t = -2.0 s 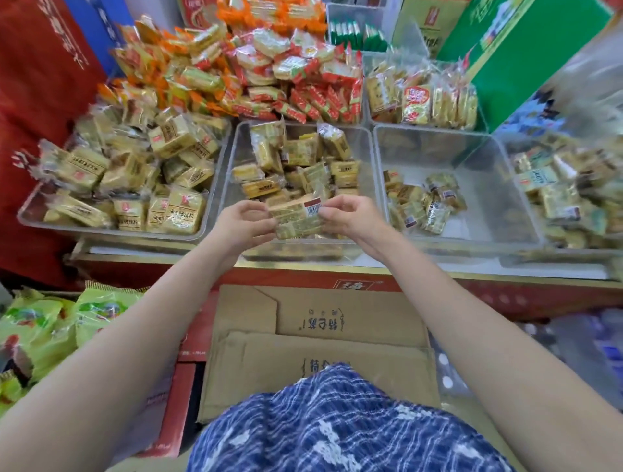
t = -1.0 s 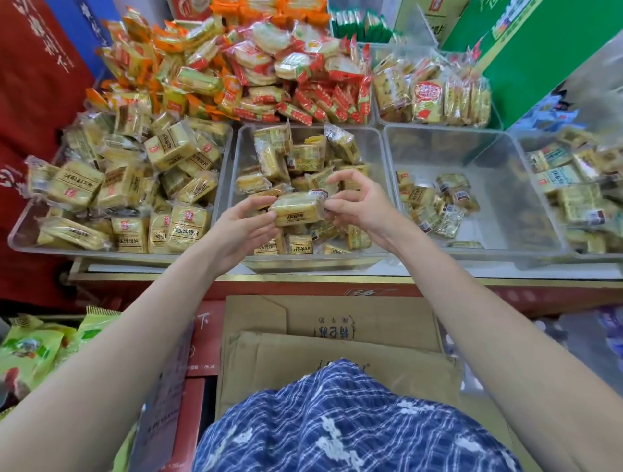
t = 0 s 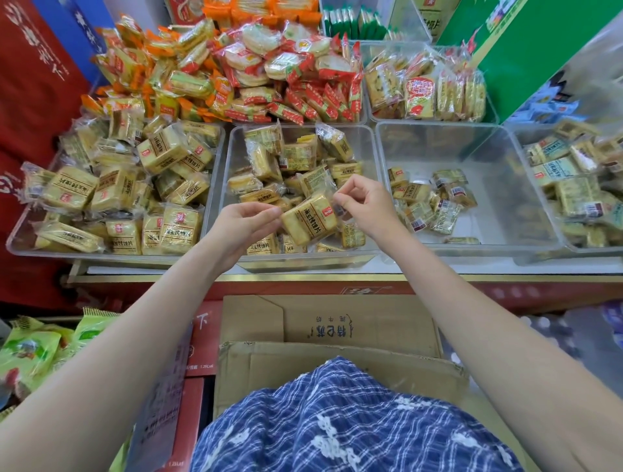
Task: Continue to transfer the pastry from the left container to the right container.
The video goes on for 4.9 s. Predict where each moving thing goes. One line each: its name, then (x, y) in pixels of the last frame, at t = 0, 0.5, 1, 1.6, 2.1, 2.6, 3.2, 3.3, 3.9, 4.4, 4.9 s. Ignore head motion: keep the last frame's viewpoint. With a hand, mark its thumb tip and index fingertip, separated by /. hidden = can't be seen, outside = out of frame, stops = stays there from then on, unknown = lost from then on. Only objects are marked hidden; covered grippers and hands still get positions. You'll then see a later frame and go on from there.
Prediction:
yellow wrapped pastry: (310, 219) (305, 209) (310, 214) (309, 205) (327, 198) (407, 160) (412, 189) stops
yellow wrapped pastry: (329, 248) (329, 248) (329, 248) (329, 248) (329, 248) (329, 248) (329, 248) (329, 248) (329, 248) (316, 243) (316, 221)
left hand: (277, 210)/(281, 212) (280, 209)/(279, 200) (284, 205)/(283, 201) (277, 197)/(279, 197) (305, 208)/(306, 201) (308, 205)/(314, 200) (283, 224)/(293, 223) (276, 230)/(285, 228) (259, 228)/(272, 225) (272, 232)/(283, 226) (296, 216)/(298, 207)
right hand: (337, 198)/(341, 203) (334, 193)/(335, 189) (337, 202)/(329, 196) (337, 202)/(339, 197) (352, 204)/(361, 201) (426, 181)/(433, 182) (398, 177)/(393, 173) (363, 182)/(359, 178) (313, 238)/(311, 248) (309, 256)/(303, 236) (319, 213)/(316, 198)

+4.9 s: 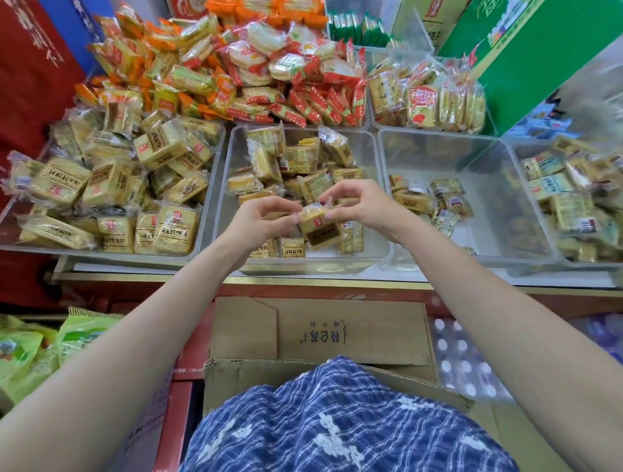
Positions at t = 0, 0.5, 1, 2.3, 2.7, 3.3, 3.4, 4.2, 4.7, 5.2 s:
yellow wrapped pastry: (318, 226) (306, 228) (314, 211) (316, 227) (320, 224) (407, 199) (403, 192) stops
yellow wrapped pastry: (316, 185) (316, 185) (316, 185) (316, 185) (316, 185) (316, 185) (316, 185) (313, 191) (320, 216) (314, 227)
left hand: (298, 220)/(301, 210) (285, 205)/(289, 209) (287, 210)/(286, 210) (299, 212)/(299, 209) (301, 197)/(301, 199) (309, 209)/(317, 205) (307, 212)/(316, 206) (251, 214)/(261, 208) (316, 231)/(311, 207) (305, 230)/(307, 216)
right hand: (322, 217)/(320, 203) (311, 215)/(315, 213) (334, 205)/(342, 207) (311, 209)/(313, 205) (327, 203)/(334, 201) (423, 196)/(434, 192) (427, 200)/(434, 186) (328, 196)/(302, 171) (331, 203)/(328, 207) (314, 204)/(312, 203)

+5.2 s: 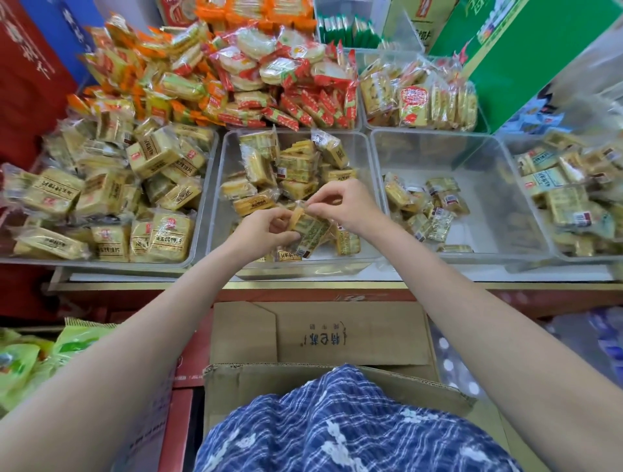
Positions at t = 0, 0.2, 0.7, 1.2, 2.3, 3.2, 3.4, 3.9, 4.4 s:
yellow wrapped pastry: (309, 230) (311, 225) (314, 221) (308, 237) (319, 207) (315, 231) (328, 197) (394, 181) (389, 164)
left hand: (300, 233)/(301, 219) (296, 234)/(291, 224) (288, 217)/(288, 216) (299, 208)/(297, 207) (294, 208)/(291, 212) (308, 219)/(308, 219) (315, 186)/(316, 188) (296, 209)/(304, 205) (240, 232)/(252, 226)
right hand: (307, 206)/(305, 206) (324, 203)/(326, 207) (342, 205)/(343, 208) (301, 223)/(303, 210) (344, 205)/(347, 202) (321, 218)/(329, 216) (345, 184)/(351, 186) (407, 177)/(404, 172) (308, 217)/(315, 196)

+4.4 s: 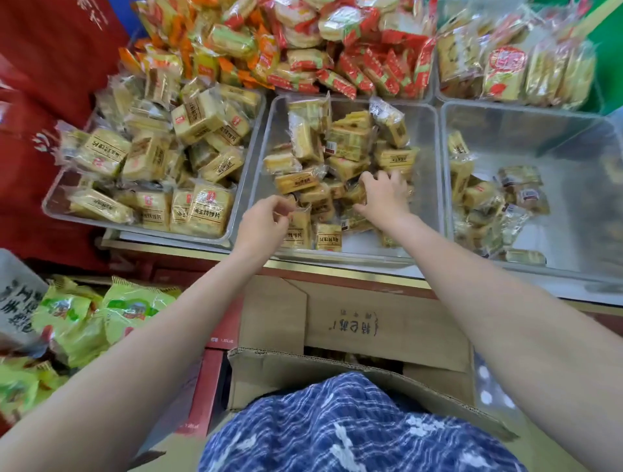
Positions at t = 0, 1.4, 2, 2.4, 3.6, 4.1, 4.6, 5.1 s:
yellow wrapped pastry: (389, 193) (348, 161) (347, 156) (367, 149) (500, 168) stops
yellow wrapped pastry: (397, 161) (397, 161) (397, 161) (397, 161) (397, 161) (389, 170) (370, 178) (354, 195)
left hand: (279, 213)/(293, 208) (318, 173)/(321, 179) (316, 170)/(315, 175) (330, 164)/(332, 166) (336, 194)/(350, 188) (334, 185)/(343, 170) (338, 183)/(339, 171) (322, 187)/(321, 184)
right hand: (354, 201)/(365, 178) (377, 175)/(379, 175) (377, 177)/(378, 172) (397, 170)/(404, 168) (412, 193)/(395, 180) (393, 176)/(396, 170) (394, 171)/(395, 163) (387, 187)/(385, 189)

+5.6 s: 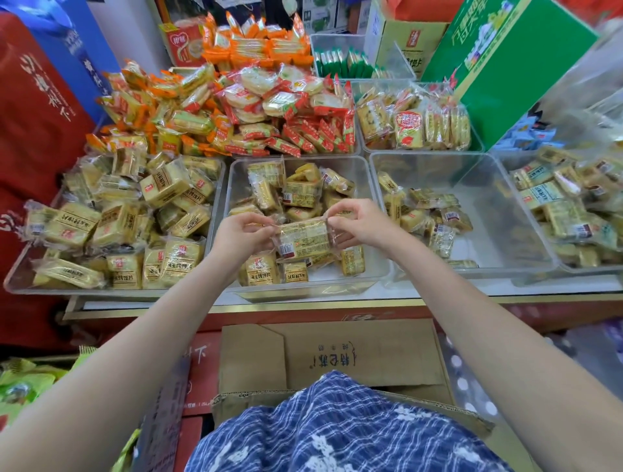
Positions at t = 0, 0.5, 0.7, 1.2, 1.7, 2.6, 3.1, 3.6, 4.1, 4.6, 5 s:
yellow wrapped pastry: (304, 239) (295, 238) (299, 238) (298, 239) (299, 238) (303, 221) (303, 207) (303, 211) (314, 214) (349, 190) (412, 212)
left hand: (274, 228)/(276, 226) (265, 224)/(265, 221) (269, 219)/(273, 217) (265, 225)/(269, 225) (268, 218)/(270, 218) (280, 230)/(280, 231) (279, 221)/(280, 218) (276, 225)/(281, 223) (284, 227)/(287, 218) (294, 215)/(307, 210) (305, 228)/(316, 224)
right hand: (330, 220)/(324, 218) (322, 226)/(320, 224) (328, 225)/(320, 222) (318, 222)/(320, 226) (324, 227)/(323, 224) (328, 213)/(327, 216) (328, 218)/(330, 212) (331, 221)/(330, 216) (344, 220)/(341, 213) (350, 215)/(359, 185) (411, 216)/(431, 194)

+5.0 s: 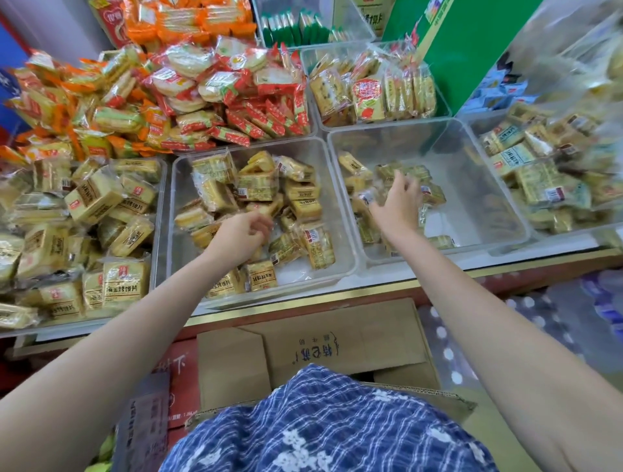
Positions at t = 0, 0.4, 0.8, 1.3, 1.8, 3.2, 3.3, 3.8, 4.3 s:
yellow wrapped pastry: (372, 198) (374, 215) stops
yellow wrapped pastry: (284, 248) (284, 248) (283, 247) (271, 211) (269, 210) (362, 154) (381, 165) (373, 189) (373, 189)
yellow wrapped pastry: (317, 245) (317, 245) (317, 245) (317, 245) (317, 245) (317, 245) (317, 245) (317, 245) (292, 263)
left hand: (258, 229)/(272, 222) (208, 269)/(218, 252) (210, 262)/(220, 251) (255, 224)/(252, 217) (242, 228)/(238, 230) (254, 203)/(260, 201) (262, 208)/(268, 205) (233, 244)/(244, 239) (215, 248)/(228, 242)
right hand: (374, 200)/(394, 173) (293, 247)/(279, 226) (282, 255)/(280, 230) (293, 203)/(291, 200) (300, 208)/(303, 205) (372, 181)/(375, 177) (387, 187)/(388, 182) (318, 199)/(302, 199) (293, 250)/(292, 246)

